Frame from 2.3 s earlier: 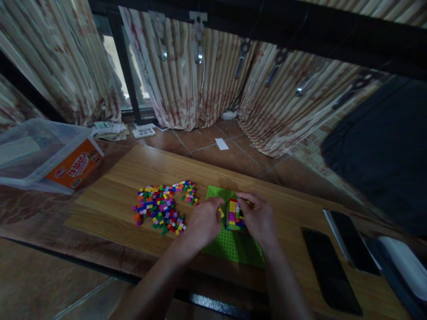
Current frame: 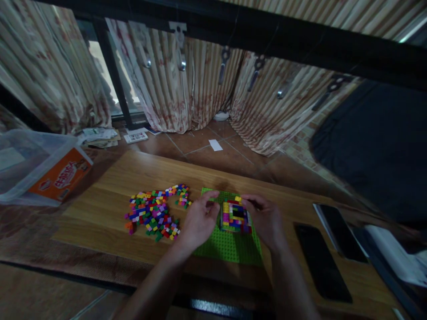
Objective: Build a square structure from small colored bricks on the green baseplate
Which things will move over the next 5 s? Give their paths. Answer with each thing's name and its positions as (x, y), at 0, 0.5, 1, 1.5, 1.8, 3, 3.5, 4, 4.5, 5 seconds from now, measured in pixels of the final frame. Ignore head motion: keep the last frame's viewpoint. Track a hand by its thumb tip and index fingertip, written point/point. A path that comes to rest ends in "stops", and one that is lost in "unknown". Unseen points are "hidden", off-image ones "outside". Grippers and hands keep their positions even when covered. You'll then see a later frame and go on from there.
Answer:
long yellow brick: (238, 199) (236, 202) (238, 217) (234, 225) stops
small orange brick: hidden hidden hidden hidden hidden hidden hidden hidden (205, 195) (226, 206)
left hand: (218, 205)/(221, 194) (221, 210)/(224, 199) (219, 213)/(223, 200) (224, 219)/(224, 204) (230, 222)/(225, 206) (227, 220)/(218, 199) (165, 194)/(171, 188) (173, 197)/(179, 193) (206, 199)/(210, 196) (226, 208)/(229, 207)
right hand: (241, 201)/(238, 200) (240, 202)/(236, 200) (244, 213)/(242, 212) (240, 228)/(237, 232) (242, 226)/(239, 230) (251, 215)/(252, 215) (262, 211)/(260, 214) (257, 212)/(256, 215) (255, 210)/(252, 212) (250, 211)/(245, 208)

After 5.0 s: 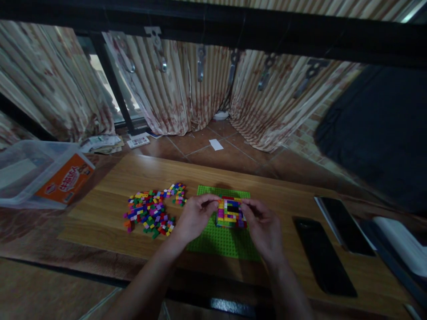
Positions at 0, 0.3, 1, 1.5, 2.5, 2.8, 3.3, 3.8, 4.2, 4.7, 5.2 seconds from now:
small orange brick: (219, 202) (227, 206) (225, 196) stops
small red brick: hidden (187, 206) (187, 206) (187, 206) (187, 206) (194, 205) (206, 203) (221, 202) (225, 202) (229, 197) (229, 197)
left hand: (219, 203)/(223, 203) (228, 208)/(228, 207) (216, 205)/(221, 196) (218, 208)/(222, 198) (215, 208)/(221, 197) (186, 197)/(193, 196) (184, 207)/(191, 210) (223, 207)/(223, 206) (224, 206)/(222, 205) (180, 197)/(182, 196) (179, 199)/(182, 196)
right hand: (243, 205)/(239, 203) (230, 208)/(224, 205) (225, 196)/(222, 196) (225, 197)/(222, 196) (226, 197)/(223, 196) (243, 192)/(242, 190) (243, 197)/(242, 197) (224, 205)/(221, 201) (229, 202)/(227, 200) (228, 195)/(227, 196) (228, 196)/(229, 197)

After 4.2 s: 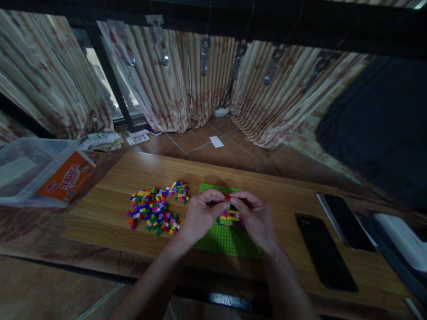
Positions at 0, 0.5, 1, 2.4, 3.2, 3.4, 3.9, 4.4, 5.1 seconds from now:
left hand: (227, 204)/(225, 202) (182, 195)/(185, 193) (181, 197)/(184, 194) (183, 198)/(188, 198) (221, 199)/(226, 200) (221, 199)/(227, 201) (220, 201)/(223, 194) (219, 201)/(222, 193) (182, 199)/(191, 195)
right hand: (233, 199)/(230, 198) (231, 192)/(230, 193) (231, 193)/(231, 195) (248, 192)/(248, 191) (244, 196)/(242, 196) (244, 196)/(241, 196) (230, 196)/(231, 190) (224, 196)/(225, 196) (232, 192)/(229, 194)

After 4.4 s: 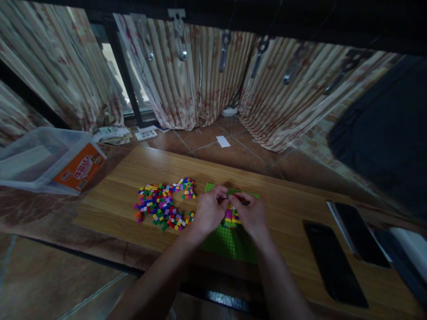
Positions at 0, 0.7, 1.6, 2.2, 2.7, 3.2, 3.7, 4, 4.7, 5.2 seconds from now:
small green brick: hidden hidden (223, 201) (227, 201) (237, 200) (230, 198) stops
small yellow brick: hidden hidden hidden hidden hidden (197, 196) (197, 196) (197, 196) (198, 194) (230, 201)
left hand: (225, 200)/(229, 193) (188, 195)/(197, 192) (221, 201)/(225, 188) (226, 205)/(231, 184) (219, 200)/(224, 189) (224, 206)/(231, 197) (223, 207)/(232, 199) (223, 207)/(231, 200) (195, 195)/(198, 199) (230, 204)/(232, 206)
right hand: (231, 196)/(231, 196) (240, 193)/(236, 194) (229, 201)/(224, 197) (231, 203)/(225, 201) (240, 198)/(238, 198) (233, 198)/(233, 198) (231, 198)/(234, 198) (231, 199)/(233, 198) (252, 191)/(252, 192) (234, 201)/(228, 197)

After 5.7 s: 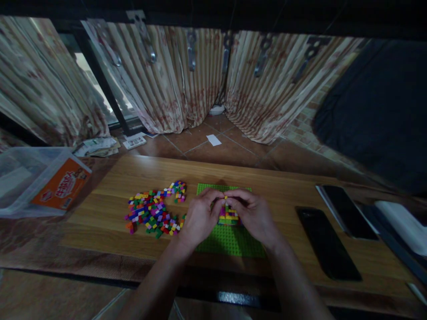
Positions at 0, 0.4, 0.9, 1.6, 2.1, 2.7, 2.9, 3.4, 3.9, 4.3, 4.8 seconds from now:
left hand: (223, 200)/(227, 201) (214, 200)/(219, 195) (213, 202)/(218, 197) (214, 203)/(219, 198) (214, 204)/(219, 199) (213, 204)/(218, 197) (215, 205)/(220, 197) stops
right hand: (228, 199)/(222, 196) (231, 194)/(227, 194) (228, 196)/(226, 197) (228, 196)/(225, 197) (227, 193)/(228, 191) stops

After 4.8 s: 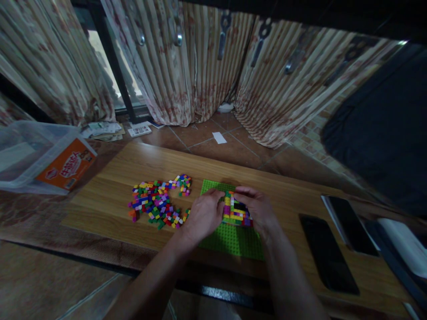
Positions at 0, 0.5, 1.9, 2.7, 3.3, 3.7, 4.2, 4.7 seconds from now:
right hand: (232, 194)/(236, 190) (230, 192)/(233, 190) (252, 182)/(248, 189) (237, 196)/(231, 193) (236, 196)/(226, 195) (235, 196)/(227, 195) (238, 193)/(237, 189) (235, 193)/(236, 186)

